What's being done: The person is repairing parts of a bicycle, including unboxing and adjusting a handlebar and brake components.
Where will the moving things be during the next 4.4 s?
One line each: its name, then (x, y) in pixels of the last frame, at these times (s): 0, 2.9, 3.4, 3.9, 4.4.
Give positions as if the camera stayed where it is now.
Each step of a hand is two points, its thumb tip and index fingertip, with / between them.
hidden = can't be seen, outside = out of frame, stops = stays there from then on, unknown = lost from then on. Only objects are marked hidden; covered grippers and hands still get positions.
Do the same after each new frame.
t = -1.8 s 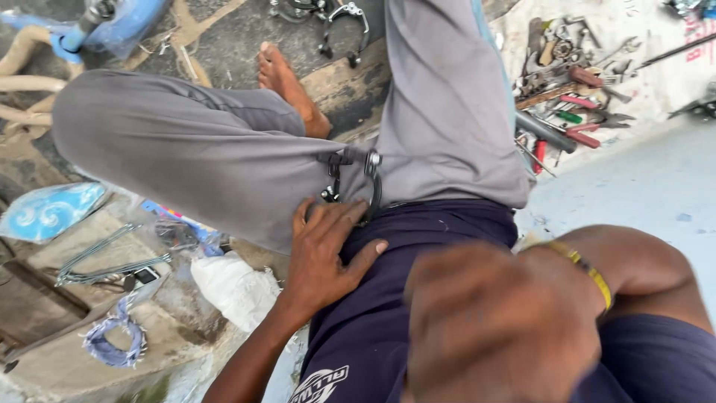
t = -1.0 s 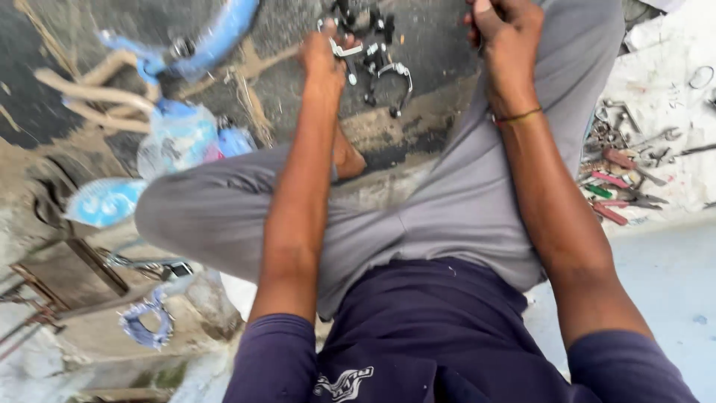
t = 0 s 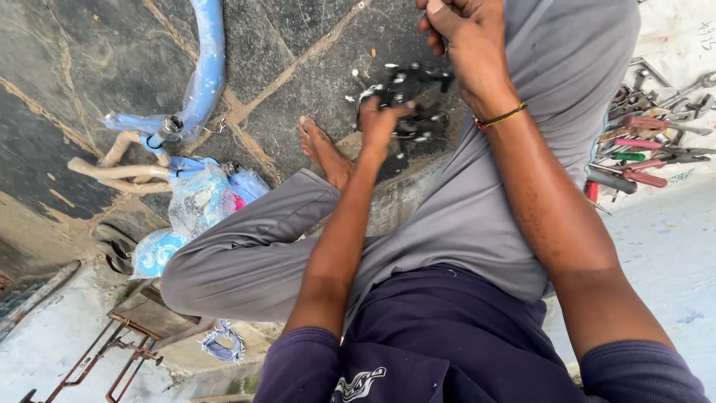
bunch of black brake calipers: (405, 103) (366, 324) stops
small metal wrench: hidden hidden (661, 68) outside outside
left hand: (411, 104)/(394, 93) (355, 314)/(342, 299) (372, 284)/(361, 269) (539, 267)/(536, 256) (364, 292)/(355, 278)
right hand: outside/(422, 8) (656, 90)/(663, 79) (660, 86)/(661, 74) outside outside

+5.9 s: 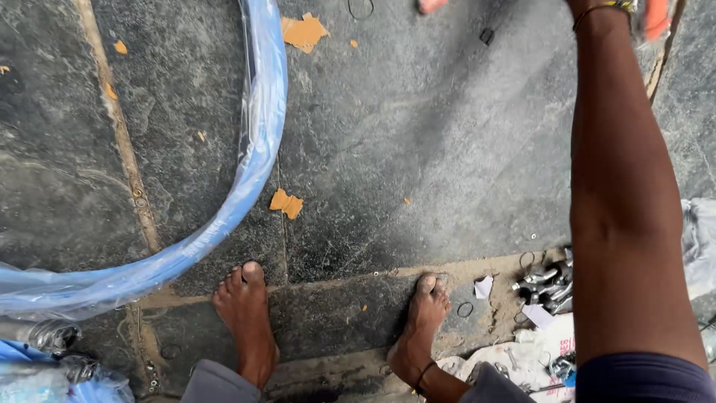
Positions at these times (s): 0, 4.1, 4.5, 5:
orange-wrapped bicycle handlebar: (653, 18) hidden (459, 233) (459, 233)
left hand: (264, 351)/(258, 336) outside outside unknown
right hand: outside/(565, 8) (336, 331)/(340, 313) outside outside

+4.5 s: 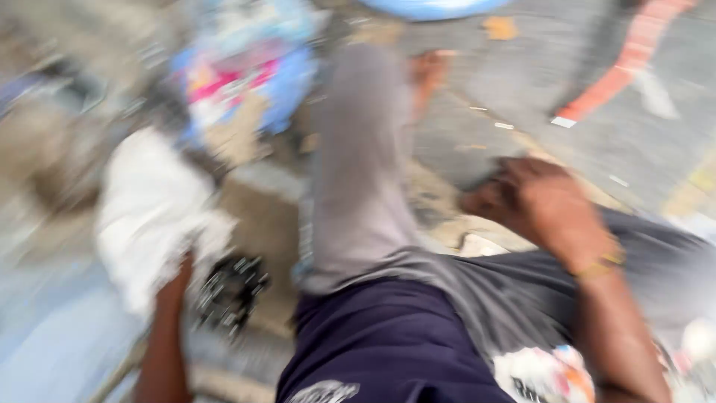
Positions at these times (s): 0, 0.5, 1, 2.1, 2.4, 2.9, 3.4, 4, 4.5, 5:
orange-wrapped bicycle handlebar: (643, 34) (643, 34) (625, 0) (712, 205) outside outside outside outside outside outside
clear plastic wrap strip: (656, 94) (656, 94) (656, 94) (581, 260) (569, 250) (617, 299) (552, 265) (564, 286) (387, 269) hidden
left hand: (176, 338)/(169, 328) (423, 46)/(429, 15) (646, 37)/(632, 6) (609, 248)/(619, 205) outside (415, 275)/(550, 253) outside/(695, 133) (657, 198)/(617, 197) (288, 183)/(285, 188) (453, 169)/(462, 95)
right hand: (492, 200)/(502, 168) (490, 213)/(483, 186) (547, 88)/(561, 97) outside outside outside outside outside outside outside

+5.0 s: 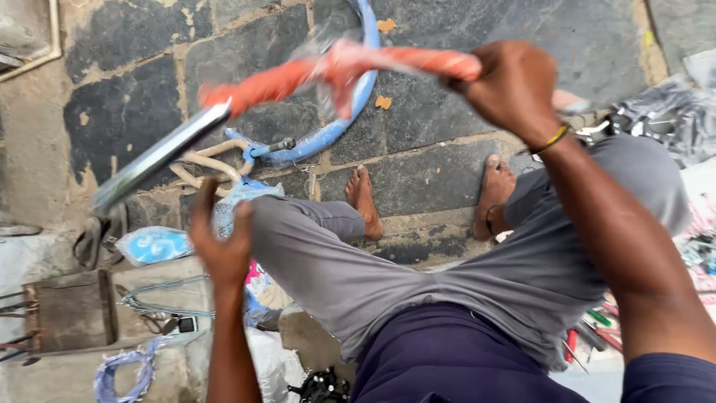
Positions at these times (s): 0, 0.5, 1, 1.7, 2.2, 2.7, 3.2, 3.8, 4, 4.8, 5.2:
orange-wrapped bicycle handlebar: (341, 64) (326, 199) (341, 214) (328, 206) (345, 197) (279, 206) (346, 195) (341, 70) (370, 66) outside outside
clear plastic wrap strip: hidden hidden hidden hidden hidden hidden hidden hidden hidden (447, 85) (412, 99)
left hand: (246, 202)/(213, 178) (321, 196)/(333, 199) (344, 216)/(355, 222) (326, 219)/(327, 210) (351, 207)/(358, 217) (253, 201)/(279, 198) (349, 203)/(369, 207) (354, 91)/(350, 84) (380, 102)/(368, 61) (335, 78)/(339, 65) (386, 98)/(390, 90)
right hand: (439, 81)/(464, 70) (523, 189)/(538, 179) (496, 212)/(518, 211) (484, 224)/(503, 222) (454, 217)/(476, 208) (595, 82)/(593, 88) (448, 214)/(459, 202) (335, 114)/(331, 94) (356, 87)/(352, 79) (475, 1)/(478, 5) (454, 20)/(460, 28)

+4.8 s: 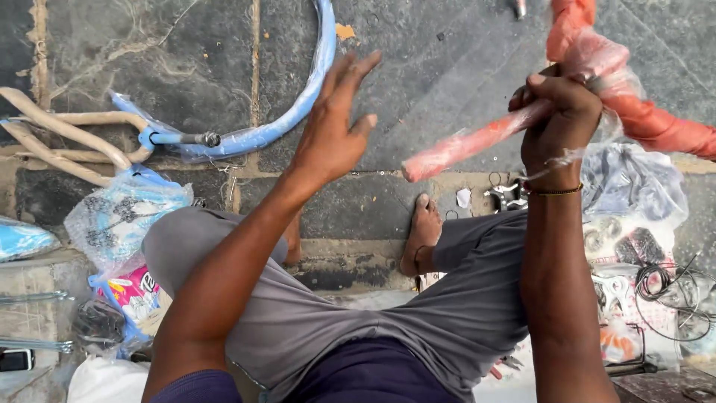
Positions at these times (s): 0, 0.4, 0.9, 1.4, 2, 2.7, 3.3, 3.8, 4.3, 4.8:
orange-wrapped bicycle handlebar: (593, 62) (567, 77) (532, 81) (492, 77) (513, 115) (521, 104) (521, 106) (542, 122) (565, 127) (413, 114)
clear plastic wrap strip: (481, 140) (449, 144) (451, 140) (429, 150) (466, 175) (460, 146) (387, 213) (452, 205) (392, 123) hidden
left hand: (374, 89)/(379, 75) (432, 138)/(431, 127) (431, 135)/(422, 136) (434, 178)/(418, 154) (419, 207)/(432, 201) (376, 187)/(377, 179) (361, 216)/(362, 238) (393, 255)/(419, 247) (299, 132)/(307, 150) (406, 81)/(411, 101)
right hand: (543, 74)/(544, 79) (515, 82)/(516, 92) (485, 82)/(488, 94) (468, 98)/(478, 108) (523, 80)/(523, 95) (511, 83)/(497, 97) (527, 85)/(508, 94) (536, 88)/(523, 106) (536, 96)/(533, 112) (428, 121)/(434, 100)

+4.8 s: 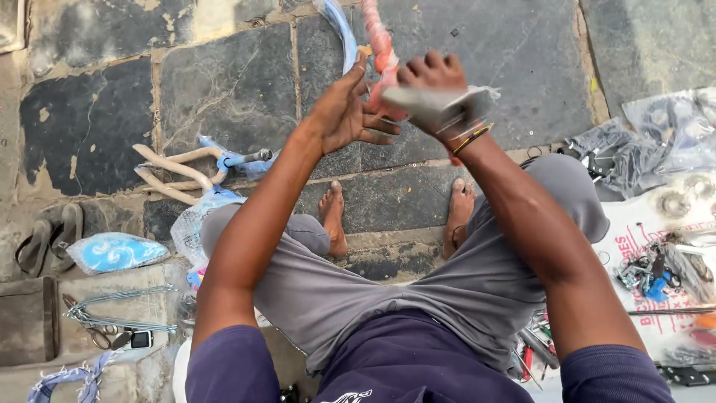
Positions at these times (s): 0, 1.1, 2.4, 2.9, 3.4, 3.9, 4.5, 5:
orange-wrapped bicycle handlebar: (389, 90) (320, 95) (342, 85) (307, 104) (305, 83) (339, 92) (233, 72) (403, 65)
clear plastic wrap strip: hidden (359, 128) (361, 146) (395, 129) (327, 252) hidden hidden hidden
left hand: (357, 57)/(381, 78) (314, 67)/(318, 86) (346, 69)/(336, 76) (281, 69)/(306, 88) (281, 49)/(292, 69) (317, 63)/(323, 66) (197, 41)/(220, 65) (398, 123)/(392, 74)
right hand: (403, 92)/(405, 73) (370, 155)/(366, 155) (392, 212)/(382, 207) (420, 141)/(419, 138) (355, 248)/(342, 241) (349, 96)/(363, 111) (397, 140)/(422, 132) (372, 95)/(380, 60)

